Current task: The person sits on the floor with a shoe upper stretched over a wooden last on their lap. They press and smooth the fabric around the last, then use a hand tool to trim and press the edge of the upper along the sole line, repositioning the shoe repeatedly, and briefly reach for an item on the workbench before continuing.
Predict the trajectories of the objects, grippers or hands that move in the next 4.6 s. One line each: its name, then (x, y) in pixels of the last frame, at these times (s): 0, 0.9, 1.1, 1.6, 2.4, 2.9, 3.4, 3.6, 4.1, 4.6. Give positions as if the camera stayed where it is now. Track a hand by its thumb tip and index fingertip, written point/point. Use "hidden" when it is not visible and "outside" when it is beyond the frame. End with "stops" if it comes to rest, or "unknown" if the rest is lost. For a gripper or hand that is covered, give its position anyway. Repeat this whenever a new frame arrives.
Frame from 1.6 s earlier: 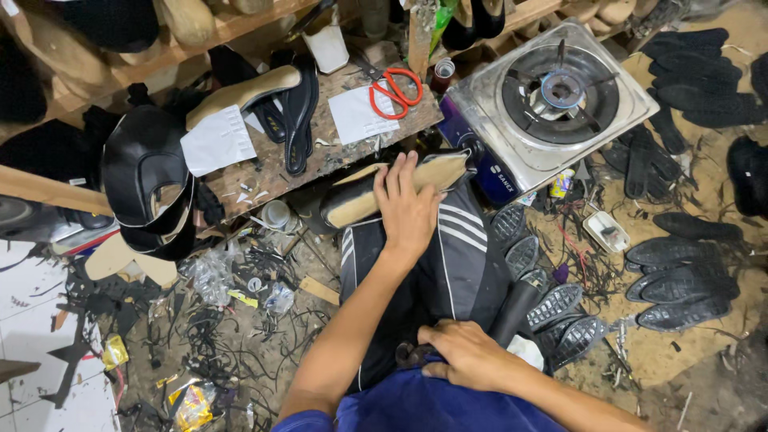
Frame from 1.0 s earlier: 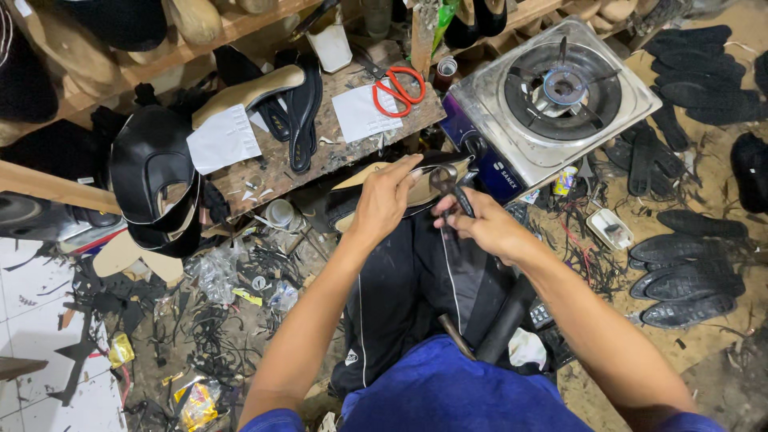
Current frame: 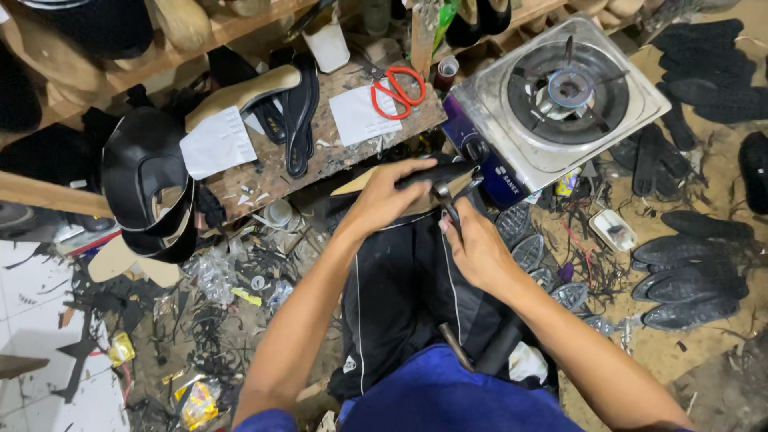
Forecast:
black shoe upper on wooden last: (408, 190) (410, 180) (406, 173) (375, 212) (390, 214) (398, 196) (412, 198) (407, 201) (409, 199) (424, 214)
metal lasting pincers: (451, 210) (451, 194) (470, 204) (420, 252) (391, 267) (383, 251) (397, 252) (410, 263) (421, 296) (409, 321)
left hand: (427, 189)/(433, 165) (432, 189)/(441, 152) (427, 171)/(420, 126) (343, 239)/(314, 217) (350, 256)/(341, 230) (346, 244)/(348, 209) (370, 232)/(365, 209) (365, 229)/(359, 205) (371, 248)/(358, 207) (370, 274)/(372, 241)
right hand: (445, 223)/(454, 215) (445, 196)/(450, 199) (468, 202)/(461, 208) (406, 263)/(410, 265) (382, 282)/(388, 268) (380, 263)/(389, 247) (407, 271)/(407, 251) (406, 280)/(415, 267) (390, 287)/(390, 265) (472, 183)/(478, 149)

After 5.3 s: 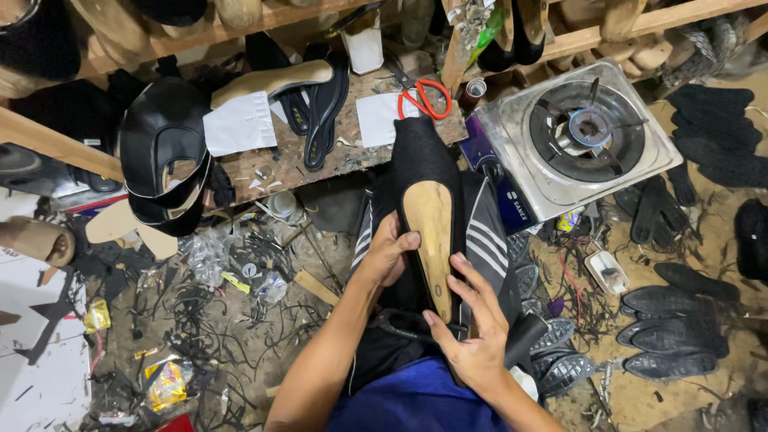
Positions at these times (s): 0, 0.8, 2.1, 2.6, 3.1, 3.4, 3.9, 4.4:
black shoe upper on wooden last: (427, 218) (618, 160) (498, 190) (495, 195) (489, 200) (479, 205) (471, 209) (472, 214)
metal lasting pincers: (410, 328) (434, 358) (410, 334) (585, 175) (576, 165) (536, 224) (515, 216) (517, 213)
left hand: (417, 236)/(427, 206) (428, 357)/(430, 344) (524, 206)/(529, 154) (513, 190)/(524, 160) (501, 187)/(516, 163) (488, 184)/(501, 162) (483, 186)/(495, 160) (488, 190)/(500, 164)
right hand: (429, 313)/(449, 279) (617, 185)/(635, 159) (404, 345)/(413, 335) (534, 188)/(555, 180) (542, 182)/(562, 173) (550, 256)/(542, 228) (515, 229)/(524, 219) (529, 235)/(535, 222)

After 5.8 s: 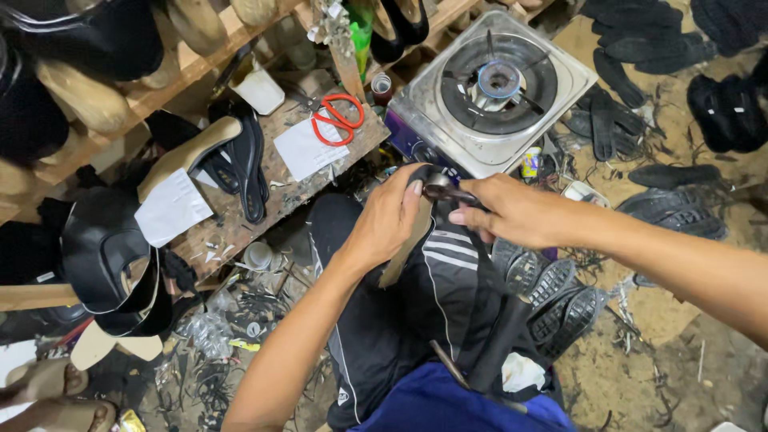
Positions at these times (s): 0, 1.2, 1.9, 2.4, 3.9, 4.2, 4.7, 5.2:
black shoe upper on wooden last: (410, 226) (387, 251) (391, 253) (394, 258) (390, 268) (390, 267) (397, 268) (398, 271)
metal lasting pincers: (456, 196) (413, 374) stops
black-handled cobbler's hammer: (494, 353) (487, 365) (472, 205) (424, 217) (399, 262) (404, 242) (407, 234) (404, 217)
left hand: (418, 180)/(427, 162) (370, 189)/(380, 164) (390, 217)/(395, 196) (389, 220)/(386, 190) (324, 193)/(391, 183) (322, 195)/(390, 182) (395, 223)/(393, 197) (395, 221)/(388, 193)
right hand: (455, 225)/(471, 222) (508, 356)/(489, 349) (459, 242)/(462, 209) (417, 229)/(416, 211) (422, 267)/(421, 238) (414, 252)/(423, 234) (401, 252)/(403, 228) (421, 230)/(423, 219)

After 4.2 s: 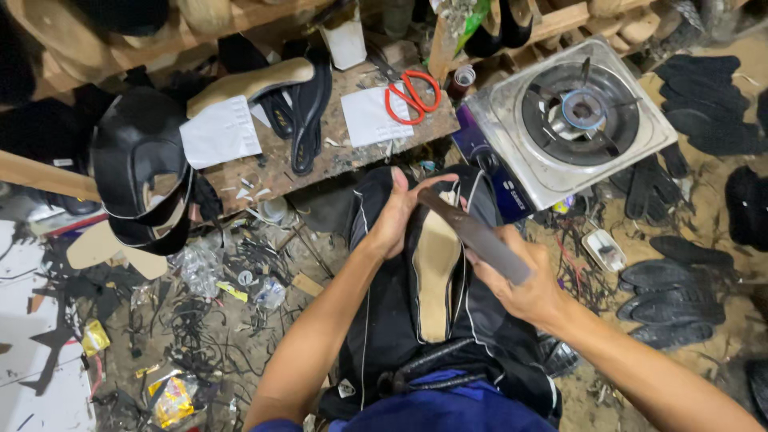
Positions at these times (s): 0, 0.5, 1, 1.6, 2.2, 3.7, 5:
black shoe upper on wooden last: (437, 262) (436, 264) (436, 267) (432, 270) (429, 273) (384, 174) (403, 273)
metal lasting pincers: (430, 371) (430, 371) (430, 371) (430, 371) (430, 371) (430, 371) (431, 225)
black-handled cobbler's hammer: (482, 244) (506, 239) (484, 219) (476, 224) (557, 244) (511, 377) (516, 395)
left hand: (394, 170)/(458, 178) (450, 220)/(452, 194) (449, 218)/(448, 188) (444, 222)/(445, 191) (437, 255)/(427, 226) (395, 173)/(359, 134) (394, 243)/(384, 216)
right hand: (470, 255)/(483, 240) (465, 251)/(473, 228) (480, 235)/(482, 225) (473, 233)/(483, 227) (523, 260)/(525, 258) (523, 353)/(528, 346) (411, 240)/(424, 233)

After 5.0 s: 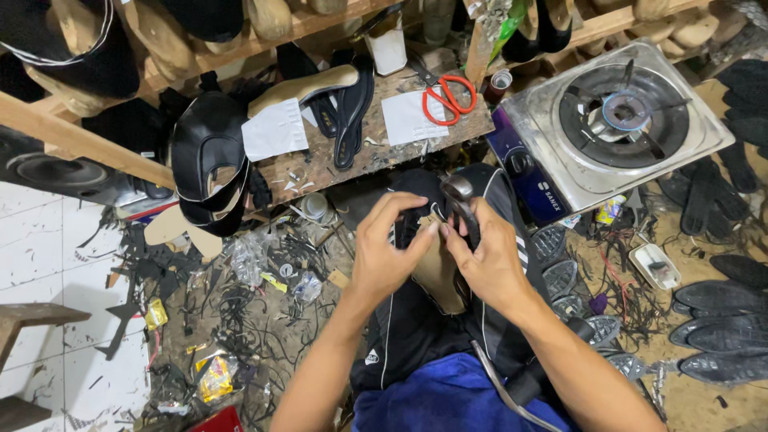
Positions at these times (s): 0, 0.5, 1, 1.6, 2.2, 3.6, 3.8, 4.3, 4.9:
black shoe upper on wooden last: (434, 258) (439, 250) (452, 212) (451, 209) (438, 214) (429, 216) (428, 216) (419, 210) (409, 208)
metal lasting pincers: (463, 214) (480, 211) (494, 215) (484, 207) (466, 212) (442, 243) (445, 246) (435, 250) (420, 339)
left hand: (427, 229)/(419, 203) (445, 227)/(437, 197) (464, 198)/(456, 151) (441, 179)/(458, 153) (433, 188)/(433, 121) (419, 212)/(422, 163) (413, 218)/(419, 168) (404, 218)/(409, 182) (393, 234)/(399, 200)
right hand: (443, 227)/(457, 222) (456, 227)/(464, 222) (496, 245)/(486, 227) (478, 228)/(494, 212) (464, 228)/(483, 214) (431, 261)/(448, 249) (429, 267)/(433, 266) (420, 267)/(423, 266) (422, 352)/(418, 324)

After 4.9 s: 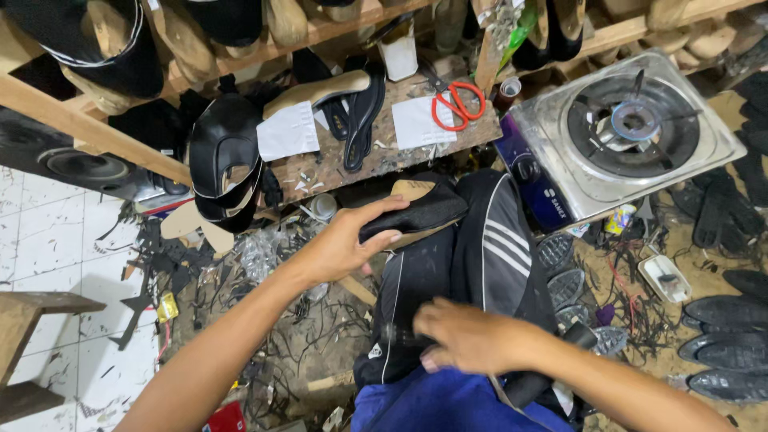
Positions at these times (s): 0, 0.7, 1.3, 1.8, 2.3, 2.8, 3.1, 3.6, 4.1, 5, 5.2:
black shoe upper on wooden last: (415, 212) (457, 262) (464, 269) (467, 274) (467, 278) (466, 277) (467, 280) (467, 280) (460, 280) (467, 198) (454, 205)
metal lasting pincers: (422, 341) (432, 361) stops
black-handled cobbler's hammer: (533, 382) (556, 378) (738, 286) (627, 250) (515, 232) (533, 254) (594, 231) (570, 238) (538, 360) (558, 353) (558, 353)
left hand: (398, 237)/(406, 204) (454, 177)/(484, 200) (450, 175)/(491, 207) (449, 179)/(491, 212) (452, 179)/(490, 207) (451, 184)/(490, 212) (450, 186)/(483, 211) (451, 187)/(481, 213) (466, 249)/(463, 236) (454, 248)/(451, 207) (441, 235)/(445, 209)
right hand: (424, 353)/(421, 326) (604, 375)/(572, 352) (674, 319)/(644, 287) (551, 244)/(547, 250) (506, 260)/(522, 246) (520, 266)/(523, 267) (561, 250)/(548, 267) (534, 261)/(536, 277) (553, 348)/(551, 337) (459, 325)/(489, 263) (466, 319)/(466, 312)

